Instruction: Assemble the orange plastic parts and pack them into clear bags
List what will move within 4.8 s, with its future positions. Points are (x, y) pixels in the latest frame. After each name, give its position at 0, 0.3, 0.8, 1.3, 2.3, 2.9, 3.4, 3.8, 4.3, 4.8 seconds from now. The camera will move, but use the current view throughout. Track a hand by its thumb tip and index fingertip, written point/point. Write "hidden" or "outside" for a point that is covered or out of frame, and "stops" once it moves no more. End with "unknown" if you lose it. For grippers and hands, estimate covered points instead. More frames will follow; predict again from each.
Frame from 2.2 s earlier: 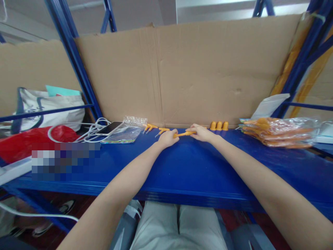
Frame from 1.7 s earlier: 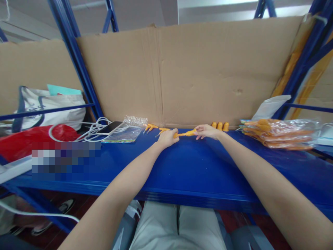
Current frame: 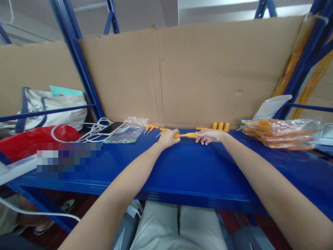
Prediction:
orange T-handle corkscrew: (179, 135) (179, 135) (179, 136) (179, 135) (179, 135) (183, 130) (191, 122) (191, 129) stops
orange plastic cap sleeve: (192, 135) (192, 135) (192, 135) (192, 135) (191, 134) (194, 129) (202, 121) (195, 132) stops
orange T-handle corkscrew: (163, 130) (163, 130) (163, 130) (163, 130) (163, 130) (163, 130) (163, 130) (163, 130) (163, 130) (170, 137)
left hand: (177, 138)/(178, 135) (178, 138)/(178, 135) (178, 138)/(178, 135) (178, 138)/(178, 135) (178, 138)/(178, 133) (176, 134)/(177, 131) (176, 135)/(177, 131) (176, 135)/(177, 131) (169, 136)/(167, 134) (171, 134)/(173, 135)
right hand: (193, 133)/(195, 138) (194, 127)/(196, 140) (193, 130)/(194, 139) (193, 129)/(194, 139) (192, 133)/(193, 135) (196, 129)/(197, 131) (199, 124)/(201, 120) (197, 132)/(195, 132) (195, 136)/(195, 134) (196, 135)/(196, 134)

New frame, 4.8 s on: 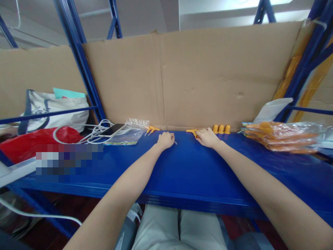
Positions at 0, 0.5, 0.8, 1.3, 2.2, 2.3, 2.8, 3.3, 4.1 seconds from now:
orange plastic cap sleeve: (215, 128) (215, 128) (215, 128) (215, 128) (213, 130) (213, 131) (216, 132) (211, 130) (197, 136)
right hand: (197, 137)/(197, 136) (205, 129)/(205, 129) (220, 132)/(219, 129) (218, 131)/(215, 125) (214, 130)/(212, 128) (213, 132)/(213, 129) (213, 136)/(216, 138) (211, 133)/(209, 130) (198, 138)/(193, 134)

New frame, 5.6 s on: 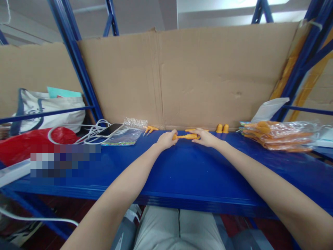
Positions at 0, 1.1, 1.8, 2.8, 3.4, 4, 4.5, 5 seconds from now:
orange T-handle corkscrew: (177, 137) (178, 136) (179, 137) (180, 135) (188, 132) (187, 131) stops
left hand: (176, 139)/(176, 135) (177, 138)/(178, 135) (179, 139)/(179, 135) (179, 139)/(179, 134) (171, 137)/(171, 134) (163, 137)/(159, 131) (158, 136)/(153, 134) (167, 138)/(165, 139)
right hand: (192, 140)/(187, 133) (192, 132)/(196, 138) (194, 131)/(195, 139) (194, 129)/(195, 135) (191, 136)/(194, 132) (191, 138)/(191, 134) (191, 137)/(188, 136) (191, 137)/(189, 137)

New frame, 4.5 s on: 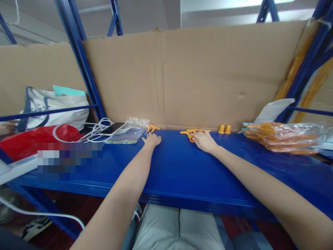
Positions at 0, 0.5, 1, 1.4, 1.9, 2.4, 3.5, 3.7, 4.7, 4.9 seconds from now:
orange T-handle corkscrew: (155, 128) (158, 130) (164, 135) stops
left hand: (159, 135)/(154, 133) (169, 138)/(167, 138) (175, 136)/(178, 135) (170, 138)/(172, 136) stops
right hand: (193, 137)/(190, 136) (193, 137)/(191, 136) (193, 137)/(191, 136) (193, 138)/(191, 137) (192, 138)/(191, 137) (211, 118)/(207, 110) (219, 130)/(221, 126) (220, 130)/(221, 125) (217, 130)/(218, 129) (218, 129)/(220, 129)

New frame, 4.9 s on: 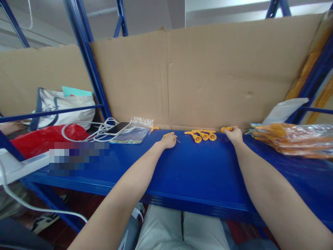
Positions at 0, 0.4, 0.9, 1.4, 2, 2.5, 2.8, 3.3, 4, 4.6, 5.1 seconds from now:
orange T-handle corkscrew: (170, 136) (170, 136) (173, 137) (174, 137) (179, 137) (180, 136) (180, 136) (180, 136) (182, 134) (182, 134) (185, 134)
orange plastic cap sleeve: (226, 129) (226, 130) (225, 132) (227, 134) (215, 127) (200, 132) (200, 133) (201, 133) (197, 134) (198, 134) (202, 135)
left hand: (175, 139)/(177, 138) (175, 139)/(177, 137) (174, 138)/(176, 136) (172, 138)/(175, 135) (175, 140)/(174, 137) (176, 139)/(177, 135) (176, 140)/(178, 135) (176, 140)/(177, 135) (178, 138)/(181, 133) (182, 138)/(183, 133) (184, 137)/(185, 133)
right hand: (224, 130)/(226, 130) (220, 133)/(224, 132) (220, 136)/(222, 135) (221, 138)/(225, 137) (217, 130)/(214, 126) (202, 134)/(196, 131) (201, 135)/(195, 132) (204, 135)/(197, 131) (198, 136)/(192, 134) (198, 138)/(192, 136) (202, 140)/(198, 130)

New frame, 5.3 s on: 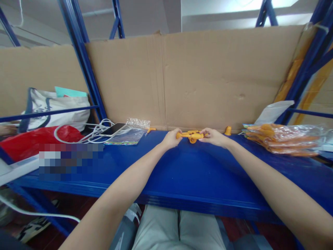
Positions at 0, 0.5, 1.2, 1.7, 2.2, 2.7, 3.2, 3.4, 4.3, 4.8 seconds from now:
left hand: (180, 138)/(182, 134) (181, 139)/(182, 135) (181, 139)/(182, 135) (181, 139)/(182, 135) (181, 139)/(182, 135) (181, 139)/(182, 135) (183, 139)/(182, 135) (182, 139)/(182, 135) (186, 138)/(185, 135) (187, 139)/(186, 135)
right hand: (198, 140)/(197, 135) (198, 134)/(198, 138) (199, 132)/(199, 142) (198, 134)/(200, 142) (197, 137)/(197, 139) (197, 134)/(197, 141) (198, 131)/(199, 142) (196, 135)/(197, 138) (197, 128)/(201, 137) (198, 131)/(200, 141)

